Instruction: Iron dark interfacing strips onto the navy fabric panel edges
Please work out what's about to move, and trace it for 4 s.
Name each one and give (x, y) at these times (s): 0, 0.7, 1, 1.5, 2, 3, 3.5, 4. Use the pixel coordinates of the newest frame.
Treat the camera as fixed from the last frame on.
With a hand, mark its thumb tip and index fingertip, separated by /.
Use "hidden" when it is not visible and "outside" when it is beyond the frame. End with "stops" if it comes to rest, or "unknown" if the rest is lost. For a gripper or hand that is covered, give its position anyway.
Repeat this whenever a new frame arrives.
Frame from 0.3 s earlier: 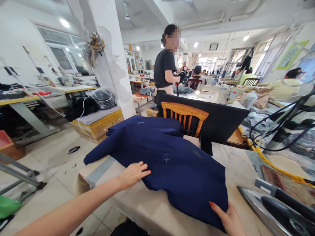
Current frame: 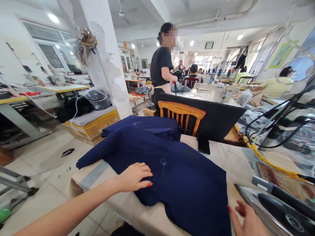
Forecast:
left hand: (152, 185)/(156, 179) (155, 175)/(159, 163) (183, 204)/(189, 195) (201, 220)/(204, 206) (197, 231)/(199, 214) (189, 187)/(193, 185) (220, 229)/(223, 214) (223, 234)/(224, 216)
right hand: (230, 205)/(233, 202) (207, 197)/(203, 185) (223, 172)/(222, 171) (215, 163)/(216, 162) (214, 182)/(214, 185) (220, 202)/(227, 213) (219, 202)/(228, 212) (220, 205)/(230, 215)

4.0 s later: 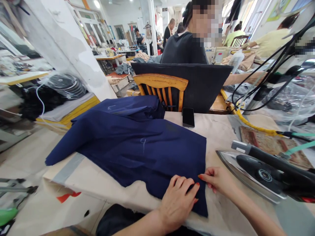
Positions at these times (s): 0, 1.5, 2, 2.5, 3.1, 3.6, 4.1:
navy fabric panel: (140, 146) (138, 148) (138, 149) (137, 149) (132, 148) (137, 148) (136, 148)
steam iron: (260, 172) hidden hidden (186, 185) (149, 183) (198, 188) hidden
left hand: (198, 200)/(200, 185) (150, 177)/(158, 168) (137, 166)/(134, 167) (135, 173)/(128, 171) (131, 169)/(132, 167) (135, 179)/(140, 175) (136, 177)/(140, 175)

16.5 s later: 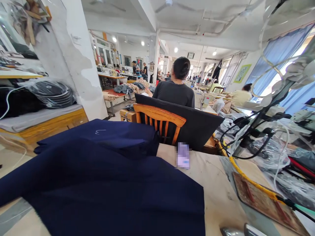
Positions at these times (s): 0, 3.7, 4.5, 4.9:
navy fabric panel: (103, 190) (111, 197) (124, 193) (123, 192)

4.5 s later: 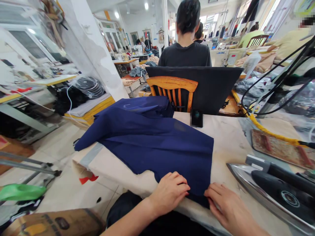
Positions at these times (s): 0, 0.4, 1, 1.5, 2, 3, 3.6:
steam iron: (281, 193) (281, 193) (281, 193) (281, 193) (278, 192) (274, 188) (273, 187)
left hand: (189, 195)/(190, 191) (191, 171)/(189, 171) (201, 189)/(206, 182) (202, 190)/(206, 182) (202, 191)/(206, 181) (203, 192)/(206, 182) (205, 194)/(206, 181)
right hand: (210, 199)/(205, 200) (207, 175)/(210, 183) (206, 170)/(211, 176) (207, 170)/(211, 176) unknown

